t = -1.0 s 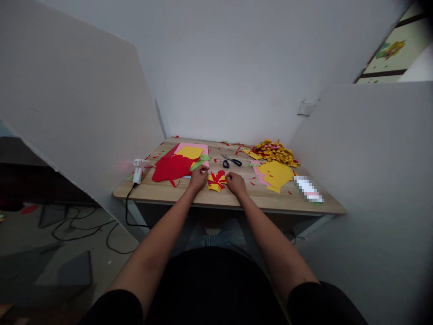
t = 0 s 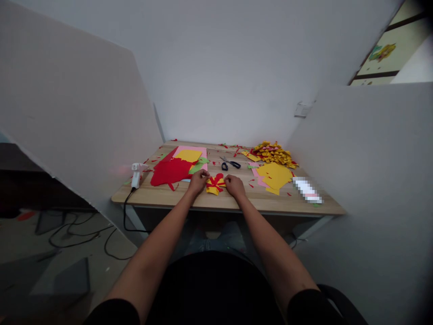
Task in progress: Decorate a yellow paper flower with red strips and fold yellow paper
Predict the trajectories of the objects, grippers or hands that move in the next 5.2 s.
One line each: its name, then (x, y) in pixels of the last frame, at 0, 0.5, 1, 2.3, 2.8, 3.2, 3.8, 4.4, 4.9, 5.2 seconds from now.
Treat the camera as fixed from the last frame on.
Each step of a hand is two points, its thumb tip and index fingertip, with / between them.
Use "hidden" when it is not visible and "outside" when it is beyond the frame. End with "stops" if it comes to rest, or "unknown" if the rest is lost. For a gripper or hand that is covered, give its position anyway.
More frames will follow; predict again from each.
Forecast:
yellow paper flower with red strips: (215, 184) (216, 185) (216, 185) (217, 184) (216, 185) (216, 184) (216, 184) (216, 184) (219, 186) (219, 174)
left hand: (209, 177)/(208, 177) (211, 179)/(209, 177) (211, 179)/(209, 176) (212, 181)/(210, 179) (210, 178)/(209, 177) (211, 179)/(209, 178) (208, 175)/(208, 174) (191, 174)/(190, 171) (215, 183)/(210, 180) (215, 171)/(210, 173)

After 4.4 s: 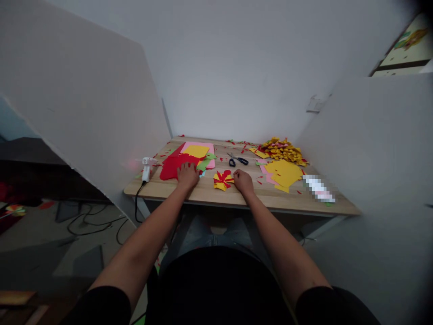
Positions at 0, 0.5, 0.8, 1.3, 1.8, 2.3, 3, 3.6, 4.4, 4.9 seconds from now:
yellow paper flower with red strips: (223, 180) (226, 181) (226, 169) stops
left hand: (199, 169)/(198, 165) (222, 178)/(217, 175) (223, 166)/(217, 168) (220, 166)/(216, 165) (221, 168)/(218, 168) (220, 166)/(218, 167) (231, 178)/(228, 173) (202, 154)/(201, 158) (205, 157)/(206, 157) (205, 153)/(204, 157)

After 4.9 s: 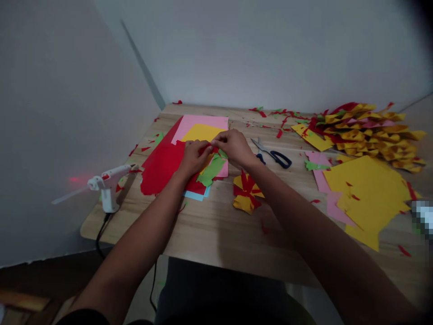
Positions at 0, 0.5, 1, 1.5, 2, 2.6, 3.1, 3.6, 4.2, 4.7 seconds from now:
dark-handled scissors: (271, 154) (271, 154) (262, 150) (260, 151) (271, 143) (253, 161) (251, 159) (255, 157) (261, 152) (263, 151)
large green paper scrap: (213, 167) (216, 165) (222, 161) (214, 172) (219, 166) (219, 168) (219, 169) (218, 168) (218, 153) (218, 153)
small yellow paper sheet: (202, 134) (202, 134) (202, 134) (202, 134) (205, 137) (206, 136) (206, 136) (192, 137) stops
left hand: (211, 147)/(211, 150) (202, 150)/(203, 148) (230, 153)/(231, 144) (225, 147)/(225, 146) (231, 143)/(229, 132) (233, 144)/(230, 136) (235, 145)/(231, 136) (222, 144)/(224, 131) (227, 138)/(227, 137) (244, 158)/(255, 158)
right hand: (214, 142)/(213, 146) (227, 137)/(224, 135) (266, 155)/(275, 149) (262, 158)/(267, 143) (266, 151)/(273, 139) (249, 167)/(252, 153) (249, 166)/(249, 155) (257, 162)/(254, 154) (257, 162)/(260, 148) (267, 158)/(269, 149)

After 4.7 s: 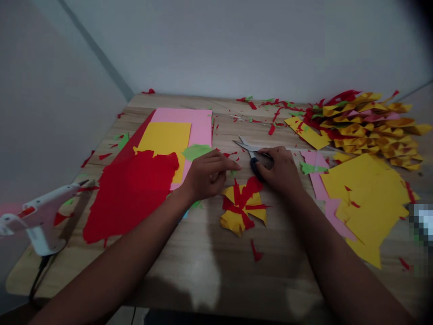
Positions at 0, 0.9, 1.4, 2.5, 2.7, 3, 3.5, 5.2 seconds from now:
small green paper piece: hidden hidden (238, 186) (238, 194) (238, 196) (238, 197) (236, 196) (240, 214)
left hand: (229, 170)/(243, 171) (231, 195)/(236, 195) (231, 204)/(238, 185) (244, 203)/(233, 194) (242, 197)/(235, 194) (239, 195)/(234, 192) (236, 196)/(230, 197) (54, 257)/(40, 259)
right hand: (258, 162)/(259, 151) (250, 194)/(250, 195) (245, 194)/(247, 195) (237, 194)/(243, 197) (238, 195)/(243, 197) (239, 193)/(242, 195) (240, 192)/(241, 194) (254, 185)/(251, 185)

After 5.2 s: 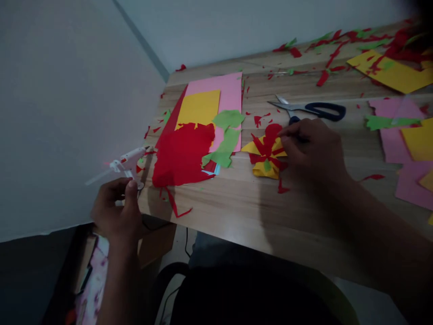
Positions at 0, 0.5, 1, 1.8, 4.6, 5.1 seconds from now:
white hot glue gun: (126, 167) (109, 165) (258, 128) (370, 105) hidden (322, 155)
small green paper piece: (267, 166) (267, 166) (266, 163) (265, 159) (263, 150) (263, 150)
left hand: (137, 184)/(131, 184) (136, 175)/(126, 181) (248, 166)/(236, 150) (263, 154)/(267, 153) (261, 153)/(261, 152) (260, 153)/(260, 152)
right hand: (285, 140)/(281, 140) (288, 140)/(282, 138) (244, 206)/(236, 163) (369, 111)/(348, 124) unknown

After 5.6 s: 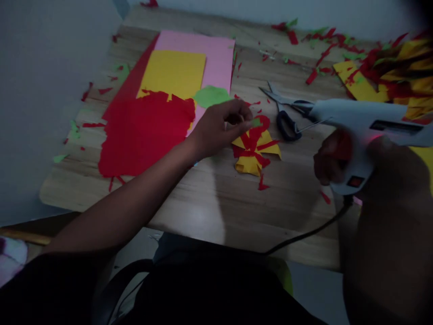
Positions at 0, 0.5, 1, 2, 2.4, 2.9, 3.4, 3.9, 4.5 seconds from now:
white hot glue gun: (362, 134) (220, 174) (62, 135) stops
small green paper piece: (256, 122) hidden hidden (283, 109) (264, 134) (255, 152) (253, 155) stops
right hand: (367, 135)/(324, 151) (192, 248)/(179, 196) (38, 161)/(59, 151) (281, 115)/(283, 115) (270, 134)/(274, 141) (258, 148)/(265, 154) (256, 150)/(263, 158) (257, 155)/(262, 158) (257, 155)/(262, 159)

